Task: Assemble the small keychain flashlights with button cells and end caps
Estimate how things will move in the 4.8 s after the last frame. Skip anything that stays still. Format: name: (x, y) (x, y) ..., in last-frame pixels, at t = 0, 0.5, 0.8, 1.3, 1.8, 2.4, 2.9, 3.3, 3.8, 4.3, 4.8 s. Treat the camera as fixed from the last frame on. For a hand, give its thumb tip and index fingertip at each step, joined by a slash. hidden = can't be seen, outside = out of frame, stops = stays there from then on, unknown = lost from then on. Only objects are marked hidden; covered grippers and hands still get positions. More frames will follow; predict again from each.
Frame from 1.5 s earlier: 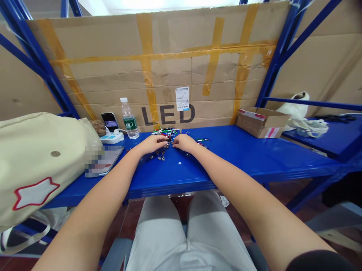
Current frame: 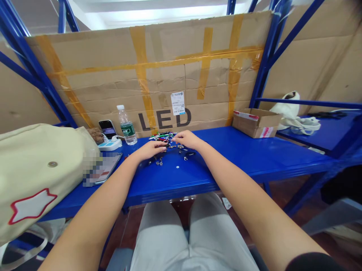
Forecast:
black keychain flashlight: (165, 146) (165, 148) (168, 149) (169, 148) (169, 148) (167, 143) (171, 140) (168, 144) (170, 144) stops
left hand: (168, 149)/(169, 145) (167, 150)/(169, 147) (167, 152)/(171, 149) (169, 150)/(169, 154) (171, 151)/(174, 149) (168, 144)/(170, 143) (170, 144)/(172, 141) (168, 145)/(171, 147) (170, 147)/(172, 144) stops
right hand: (173, 140)/(173, 143) (179, 151)/(178, 150) (176, 149)/(174, 149) (177, 148)/(172, 146) (178, 152)/(172, 145) (172, 141)/(174, 143) (174, 140)/(178, 144) (174, 144)/(173, 146) (172, 143)/(175, 147) (171, 139)/(177, 147) (173, 138)/(175, 146)

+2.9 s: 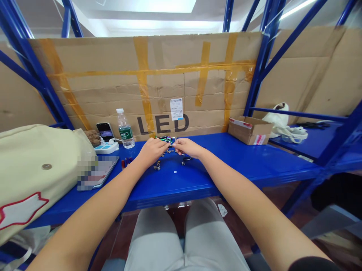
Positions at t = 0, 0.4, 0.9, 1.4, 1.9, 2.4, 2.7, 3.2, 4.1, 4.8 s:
left hand: (168, 148)/(170, 145) (167, 149)/(169, 152) (169, 151)/(171, 149) (170, 149)/(170, 147) (171, 150)/(171, 149) (171, 148)/(172, 147) (171, 149)/(170, 147) (169, 150)/(169, 149) (172, 148)/(171, 153) (172, 146)/(167, 153)
right hand: (172, 145)/(176, 149) (172, 149)/(171, 150) (170, 148)/(174, 152) (170, 143)/(176, 152) (171, 142)/(174, 150) (171, 137)/(172, 151) (175, 137)/(176, 145) (170, 146)/(172, 149) (180, 152)/(180, 153) (172, 152)/(174, 151)

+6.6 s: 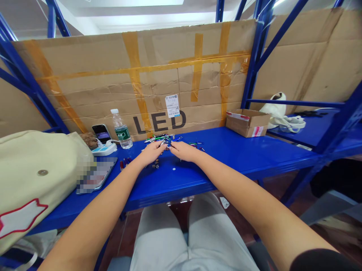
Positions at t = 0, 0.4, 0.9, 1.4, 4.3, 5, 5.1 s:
black keychain flashlight: (166, 146) (166, 147) (166, 149) (167, 137) hidden hidden hidden
left hand: (168, 145)/(164, 151) (168, 145)/(165, 151) (169, 150)/(167, 154) (169, 140)/(166, 143) (145, 145)/(149, 137) (157, 144)/(159, 142) (157, 145)/(159, 142)
right hand: (168, 148)/(170, 151) (169, 149)/(171, 147) (170, 147)/(172, 149) (176, 140)/(177, 142) (184, 148)/(180, 144) (162, 154)/(161, 155) (162, 152)/(162, 153)

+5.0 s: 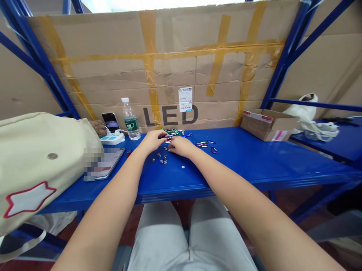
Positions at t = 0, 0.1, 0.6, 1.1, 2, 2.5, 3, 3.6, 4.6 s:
purple keychain flashlight: (167, 137) (167, 137) (170, 137) (168, 138) (170, 137) (169, 139) (170, 139) (170, 140) (175, 139)
small silver end cap: (193, 157) (193, 157) (193, 157) (193, 157) (193, 157) (193, 157) (193, 157) (190, 157) (180, 138)
left hand: (167, 138)/(169, 136) (167, 139)/(169, 136) (174, 140)/(175, 139) (170, 139)/(169, 135) (175, 143)/(174, 140) (171, 143)/(171, 140) (175, 144)/(175, 142) (174, 145)/(175, 143) (178, 143)/(179, 141)
right hand: (170, 149)/(170, 150) (171, 147)/(171, 148) (176, 136)/(172, 136) (174, 147)/(172, 146) (174, 135)/(174, 137) (178, 145)/(176, 145) (175, 138)/(175, 139) (191, 159)/(192, 157) (179, 137)/(182, 144)

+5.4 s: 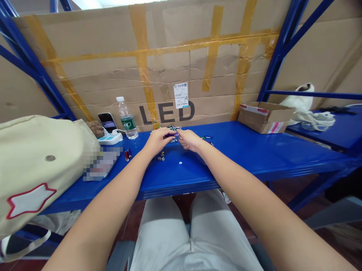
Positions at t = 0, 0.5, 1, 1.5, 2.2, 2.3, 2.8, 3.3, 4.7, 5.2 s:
right hand: (177, 128)/(180, 138) (178, 131)/(182, 139) (179, 135)/(184, 139) (178, 127)/(178, 138) (178, 128)/(180, 135) (177, 129)/(178, 135) (186, 125)/(187, 132) (198, 142)/(198, 141) (178, 133)/(179, 135) (180, 130)/(179, 136)

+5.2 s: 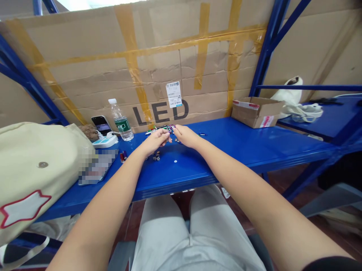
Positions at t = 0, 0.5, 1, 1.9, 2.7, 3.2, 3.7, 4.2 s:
red keychain flashlight: (122, 157) (122, 157) (122, 157) hidden (124, 161) (141, 158) stops
dark purple flashlight tube: hidden hidden hidden hidden (137, 150) (150, 127) (147, 129) (141, 125)
left hand: (171, 133)/(170, 136) (173, 135)/(172, 136) (172, 132)/(170, 134) (148, 140)/(150, 140) (134, 153)/(138, 152) (156, 132)/(154, 129) (151, 131)/(150, 126) (141, 128)/(144, 125)
right hand: (173, 129)/(173, 135) (174, 132)/(175, 137) (172, 137)/(173, 143) (179, 139)/(181, 142) (179, 142)/(181, 144) (182, 135)/(182, 137) (187, 133)/(184, 135) (179, 140)/(178, 140)

